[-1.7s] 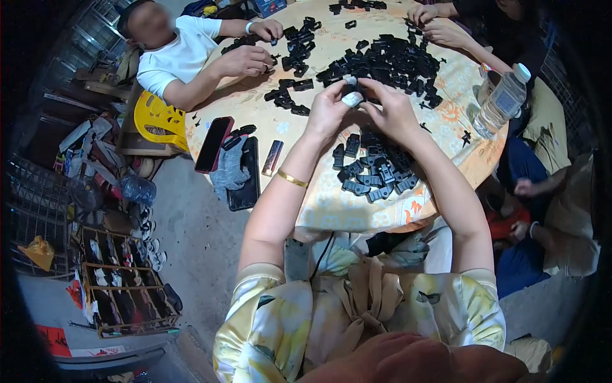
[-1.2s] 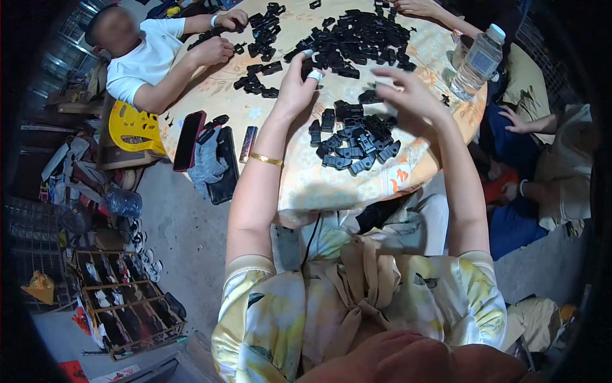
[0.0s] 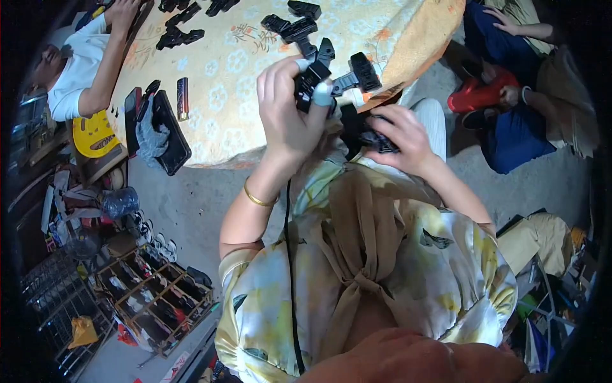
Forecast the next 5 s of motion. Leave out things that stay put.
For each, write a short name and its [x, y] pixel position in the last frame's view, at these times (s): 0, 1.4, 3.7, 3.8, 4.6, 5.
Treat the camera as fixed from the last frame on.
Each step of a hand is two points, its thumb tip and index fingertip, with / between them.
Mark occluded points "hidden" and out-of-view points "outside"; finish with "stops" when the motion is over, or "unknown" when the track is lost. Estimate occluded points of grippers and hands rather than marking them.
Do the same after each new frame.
left hand: [328, 87]/[304, 65] [341, 173]/[348, 169] [369, 129]/[367, 80] [284, 41]/[270, 23] outside [246, 12]/outside
right hand: [371, 152]/[373, 118] [409, 144]/[413, 143] [396, 134]/[393, 107] [381, 102]/[375, 85] outside outside

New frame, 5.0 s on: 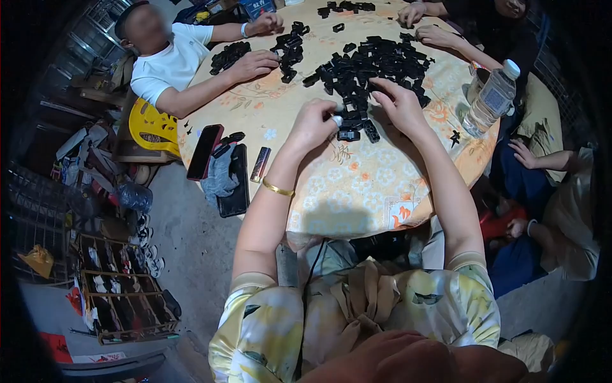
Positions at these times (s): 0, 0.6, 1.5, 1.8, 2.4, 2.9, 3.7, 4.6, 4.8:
black plastic buckle: hidden [361, 100] [351, 108] [364, 143] [378, 164] stops
black plastic buckle: hidden hidden hidden hidden [364, 98] [352, 104] [322, 99] [363, 185] [363, 185]
left hand: [334, 118]/[338, 107] [349, 122]/[352, 112] [343, 101]/[342, 92] [371, 156]/[373, 140] [347, 118]/[353, 104] [349, 107]/[352, 97] [331, 93]/[333, 86] [352, 115]/[351, 106] [353, 106]/[350, 100]
right hand: [376, 96]/[377, 83] [368, 99]/[363, 90] [353, 113]/[350, 100] [367, 123]/[379, 113] [369, 107]/[367, 89] [356, 109]/[360, 95] [359, 106]/[363, 86] [374, 98]/[373, 86] [373, 94]/[369, 82]

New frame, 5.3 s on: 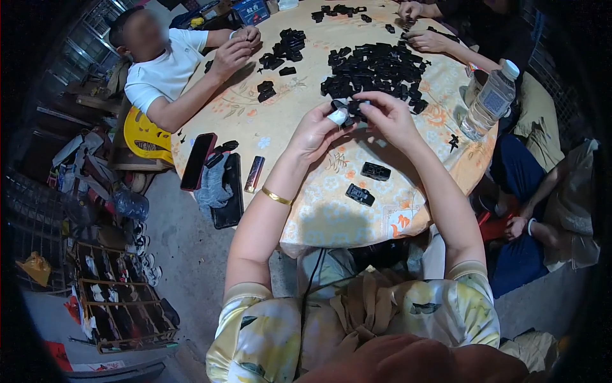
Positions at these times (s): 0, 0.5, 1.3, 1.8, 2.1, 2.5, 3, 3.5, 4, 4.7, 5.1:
black plastic buckle: [352, 108] [344, 113] [341, 119] [363, 149] [376, 160] stops
black plastic buckle: hidden hidden hidden hidden [358, 106] [364, 103] [340, 126] [355, 149] [354, 166] stops
left hand: [343, 113]/[349, 106] [339, 108]/[341, 99] [349, 118]/[349, 105] [372, 161]/[374, 143] [321, 85]/[318, 83] [322, 79]/[320, 78] [333, 114]/[344, 118] [356, 152]/[361, 143] [331, 127]/[329, 112] [326, 60]/[314, 47] [320, 49]/[303, 42]
right hand: [362, 109]/[356, 97] [354, 119]/[352, 103] [350, 128]/[348, 113] [363, 123]/[366, 110] [369, 109]/[366, 99] [373, 104]/[370, 90] [351, 129]/[346, 115] [371, 99]/[366, 87] [358, 115]/[359, 107] [359, 134]/[360, 114] [355, 134]/[354, 112]

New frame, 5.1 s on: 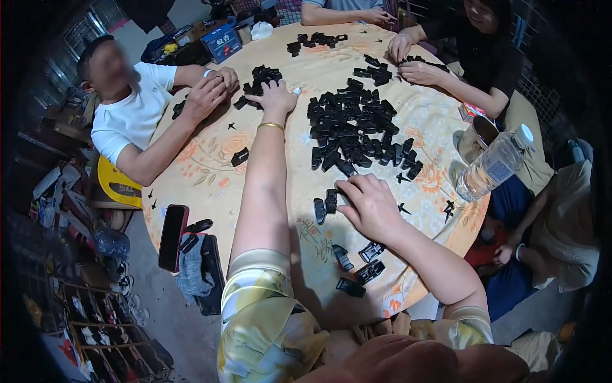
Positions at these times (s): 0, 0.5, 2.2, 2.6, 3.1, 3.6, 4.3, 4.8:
black plastic buckle: hidden hidden [334, 209] [328, 209] [304, 216] [343, 266] stops
left hand: [298, 92]/[280, 82] [309, 157]/[303, 135] [328, 209]/[327, 188] [330, 205]/[333, 186] [317, 198]/[316, 178] [341, 226]/[341, 209] [306, 173]/[306, 158] [335, 191]/[331, 170]
right hand: [344, 209]/[342, 184] [352, 195]/[352, 187] [342, 205]/[340, 188] [341, 202]/[342, 188] [346, 196]/[347, 178] [372, 163]/[370, 151] [354, 171]/[367, 157] [345, 191]/[344, 171]

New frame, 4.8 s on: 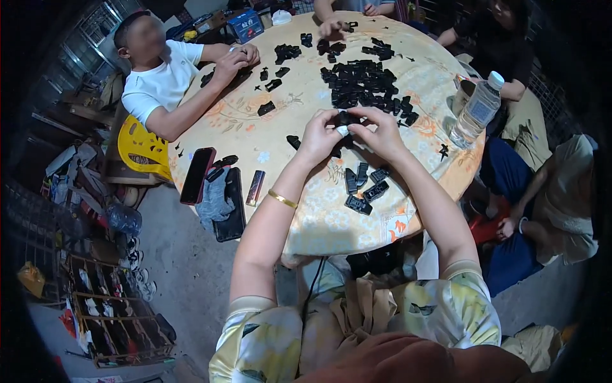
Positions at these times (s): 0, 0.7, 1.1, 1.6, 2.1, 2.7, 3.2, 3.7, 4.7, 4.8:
black plastic buckle: [345, 120] [320, 125] [333, 170] [339, 158] stops
black plastic buckle: hidden hidden hidden hidden [347, 125] [343, 121] [328, 125] [332, 198] stops
black plastic buckle: hidden hidden hidden [332, 144] [332, 144] hidden hidden [339, 141] [333, 132] [334, 135]
left hand: [344, 130]/[341, 114] [330, 120]/[326, 105] [339, 155]/[339, 146] [296, 140]/[299, 134] [300, 135]/[301, 125] [341, 133]/[342, 120] [337, 122]/[335, 110] [330, 162]/[328, 148] [328, 133]/[334, 126] [331, 136]/[338, 130]
right hand: [352, 126]/[351, 111] [349, 126]/[347, 112] [351, 137]/[349, 125] [365, 135]/[361, 124] [358, 133]/[355, 122] [352, 128]/[351, 112] [341, 135]/[340, 122] [345, 140]/[345, 132] [346, 137]/[339, 124] [346, 139]/[339, 127]

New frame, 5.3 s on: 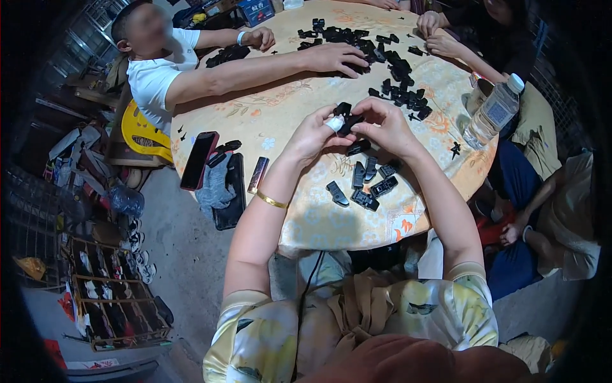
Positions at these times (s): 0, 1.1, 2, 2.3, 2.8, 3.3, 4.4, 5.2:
black plastic buckle: [346, 119] [346, 136] [351, 156] [353, 163] stops
black plastic buckle: hidden hidden hidden hidden hidden hidden [346, 124] [358, 109]
handful of black plastic parts: hidden hidden [347, 42] [347, 42] [338, 40] [348, 85] [330, 103] [330, 103]
left hand: [344, 119]/[350, 113] [349, 140]/[351, 130] [362, 144]/[364, 135] [352, 137]/[352, 129] [363, 155]/[361, 135] [351, 132]/[344, 110] [344, 130]/[342, 122] [353, 111]/[352, 100]
right hand: [356, 128]/[354, 116] [371, 106]/[371, 96] [340, 95]/[345, 83] [365, 67]/[363, 62] [336, 50]/[339, 39] [342, 78]/[352, 67] [347, 97]/[344, 96] [370, 117]/[370, 104]

